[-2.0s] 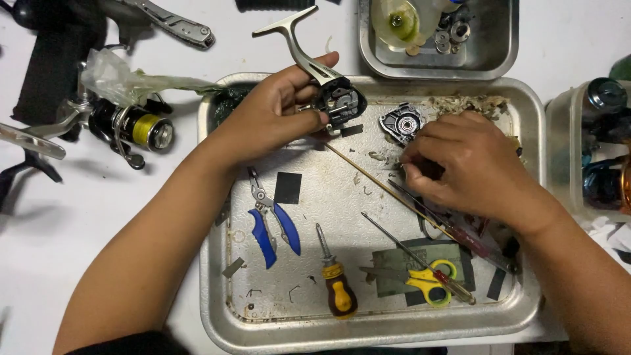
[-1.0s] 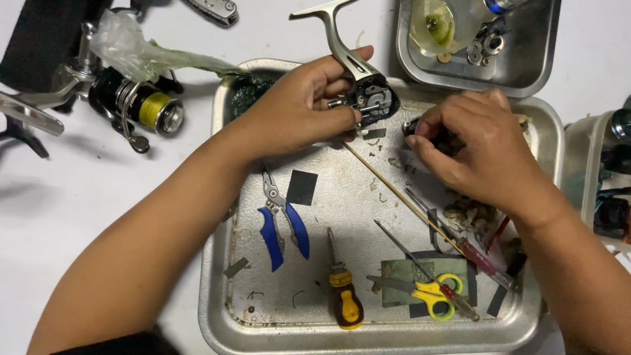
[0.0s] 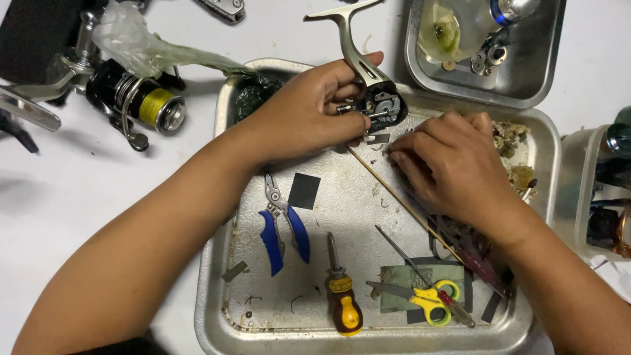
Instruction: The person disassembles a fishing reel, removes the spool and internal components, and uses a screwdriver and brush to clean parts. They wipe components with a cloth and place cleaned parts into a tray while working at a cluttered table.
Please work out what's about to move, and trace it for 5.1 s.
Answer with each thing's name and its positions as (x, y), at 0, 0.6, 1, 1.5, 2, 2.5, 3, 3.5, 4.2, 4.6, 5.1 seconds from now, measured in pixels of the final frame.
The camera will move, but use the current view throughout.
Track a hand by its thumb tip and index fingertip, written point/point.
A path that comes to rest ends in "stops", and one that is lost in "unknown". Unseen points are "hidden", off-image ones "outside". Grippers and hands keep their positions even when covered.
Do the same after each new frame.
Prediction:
black and silver open fishing reel body: (380, 100) (381, 101) (383, 99) (388, 95) (388, 93) (386, 101) (389, 110) (389, 116) stops
tiny metal screw: hidden hidden (413, 151) (445, 149) (443, 151) (428, 149) (400, 118) (396, 120) hidden hidden hidden
left hand: (368, 121)/(384, 56) (372, 124)/(386, 59) (373, 123)/(387, 59) (380, 120)/(392, 63) (376, 118)/(392, 63) (379, 125)/(390, 71) (388, 147)/(391, 114) (390, 150)/(398, 118) (387, 153)/(393, 119) (376, 164)/(393, 121) (377, 166)/(402, 84)
right hand: (396, 159)/(398, 149) (386, 159)/(390, 152) (417, 153)/(416, 149) (443, 160)/(458, 120) (443, 160)/(455, 113) (433, 157)/(438, 142) (403, 124)/(406, 110) (398, 125)/(399, 116) (402, 129)/(402, 118) (401, 127)/(405, 117) (404, 123)/(406, 113)

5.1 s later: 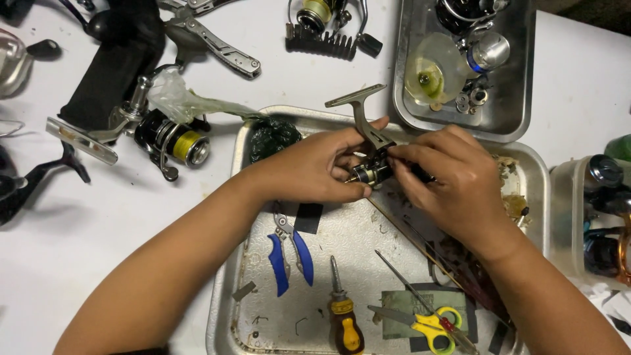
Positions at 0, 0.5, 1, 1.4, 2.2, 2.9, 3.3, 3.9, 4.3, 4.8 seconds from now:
black and silver open fishing reel body: (378, 157) (376, 159) (376, 161) (377, 161) (381, 159) (379, 159) (379, 161) (378, 163) (378, 161) (385, 146)
left hand: (369, 196)/(390, 127) (369, 196)/(391, 121) (360, 201)/(382, 138) (363, 203)/(381, 137) (366, 200)/(389, 132) (363, 199)/(383, 137) (365, 205)/(384, 137) (364, 206)/(389, 140) (368, 205)/(389, 137) (366, 167)/(382, 141)
right hand: (393, 159)/(394, 151) (391, 160)/(394, 155) (390, 164)/(397, 160) (398, 166)/(400, 160) (403, 161)/(400, 157) (398, 162)/(397, 159) (398, 165)/(398, 161) (398, 167)/(402, 163) (400, 162)/(405, 161) (461, 133)/(457, 141)

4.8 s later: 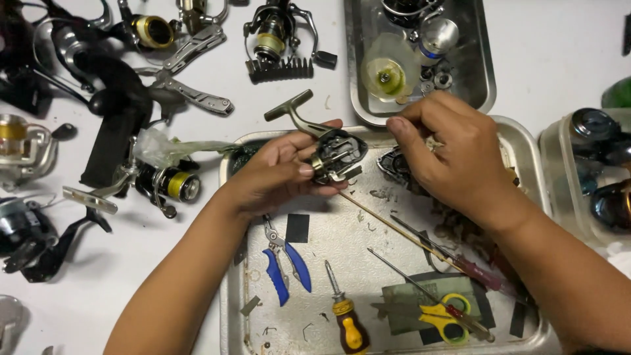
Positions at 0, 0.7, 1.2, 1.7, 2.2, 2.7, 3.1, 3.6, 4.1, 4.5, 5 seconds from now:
long thin screwdriver with red and clear handle: (437, 302) (437, 302) (437, 302) (437, 302) (437, 302) (437, 302) (420, 289) (453, 241) (402, 217) (400, 219) (393, 212)
left hand: (314, 172)/(338, 144) (311, 178)/(335, 135) (320, 169)/(341, 133) (319, 168)/(334, 130) (320, 163)/(334, 128) (324, 162)/(330, 122) (332, 167)/(335, 122) (334, 169)/(343, 140) (336, 170)/(349, 148) (337, 170)/(349, 145) (335, 164)/(343, 136)
right hand: (393, 122)/(398, 129) (418, 99)/(415, 107) (511, 169)/(500, 134) (479, 278)/(477, 260) (478, 276)/(479, 267) (509, 277)/(510, 267) (442, 326)/(440, 297) (500, 280)/(504, 241) (440, 239)/(441, 226) (436, 245)/(439, 228) (425, 242)/(427, 224)

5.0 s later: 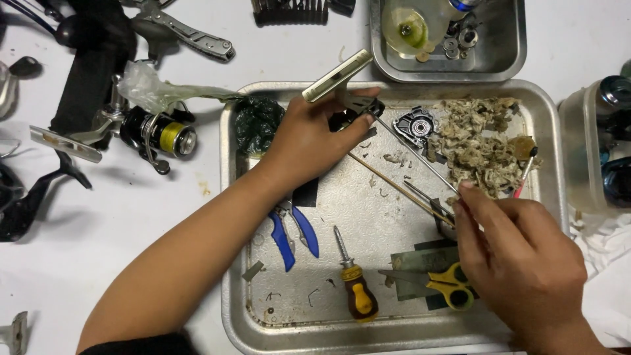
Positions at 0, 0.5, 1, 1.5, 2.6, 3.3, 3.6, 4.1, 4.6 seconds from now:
black and silver open fishing reel body: (357, 104) (356, 105) (355, 102) (353, 103) (362, 103) (371, 107) (372, 106) (374, 112) (367, 107)
long thin screwdriver with red and clear handle: (436, 171) (441, 167) (439, 163) (442, 163) (439, 158) (432, 160) (435, 157) (433, 164) (437, 149)
left hand: (370, 119)/(378, 89) (369, 120)/(378, 91) (368, 119)/(374, 89) (369, 119)/(375, 86) (372, 115)/(374, 116) (376, 125)/(385, 100) (377, 123)/(388, 103) (382, 131)/(391, 103) (375, 124)/(389, 107)
right hand: (459, 204)/(464, 185) (464, 187)/(477, 175) (464, 191)/(479, 182) (468, 187)/(474, 173) (466, 190)/(461, 176) (462, 197)/(455, 178) (454, 180)/(457, 172) (454, 190)/(451, 176) (471, 178)/(456, 163)

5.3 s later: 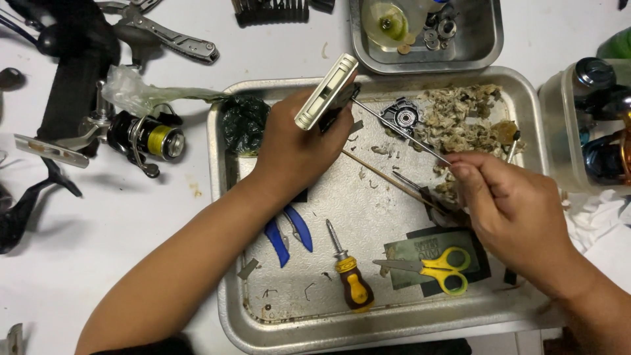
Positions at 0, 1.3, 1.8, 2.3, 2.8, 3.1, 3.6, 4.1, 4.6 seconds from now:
black and silver open fishing reel body: (335, 100) (344, 112) (340, 120) (310, 90) (323, 93) (321, 97) (313, 86) (309, 92) (324, 97)
long thin screwdriver with red and clear handle: (424, 147) (411, 143) (409, 147) (426, 212) (425, 232) stops
left hand: (347, 113)/(347, 115) (353, 118)/(351, 126) (360, 122)/(369, 97) (331, 98)/(333, 61) (322, 93)/(331, 71) (324, 92)/(332, 71) (318, 80)/(324, 76) (311, 81)/(320, 92) (325, 93)/(338, 94)
right hand: (460, 171)/(448, 162) (454, 179)/(428, 152) (439, 187)/(420, 155) (451, 243)/(434, 222) (482, 103)/(471, 87) (448, 30)/(430, 22) (440, 35)/(438, 26) (443, 38)/(444, 32) (414, 85)/(408, 82)

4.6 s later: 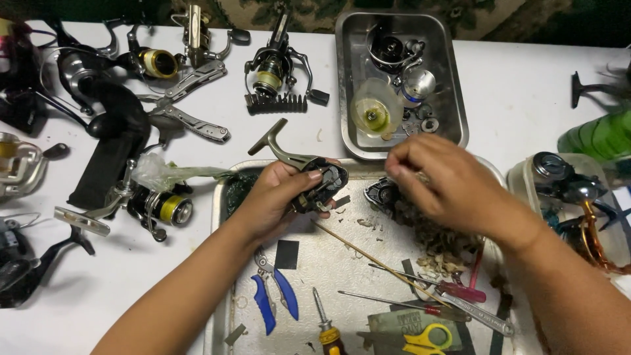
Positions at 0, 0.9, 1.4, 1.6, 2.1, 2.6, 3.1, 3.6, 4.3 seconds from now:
black and silver open fishing reel body: (319, 180) (334, 189) (333, 190) (332, 188) (316, 179) (310, 180) stops
left hand: (320, 178)/(332, 178) (333, 187)/(347, 173) (333, 197)/(346, 184) (332, 192)/(347, 181) (317, 168)/(340, 178) (310, 171)/(335, 163) (312, 166)/(336, 158) (312, 169)/(334, 160) (312, 170)/(331, 164)
right hand: (394, 175)/(390, 171) (364, 193)/(368, 189) (364, 192)/(367, 193) (363, 194)/(366, 196) (399, 165)/(391, 166) (459, 100)/(457, 106) (435, 117)/(434, 118) (436, 124)/(442, 120) (442, 98)/(442, 98)

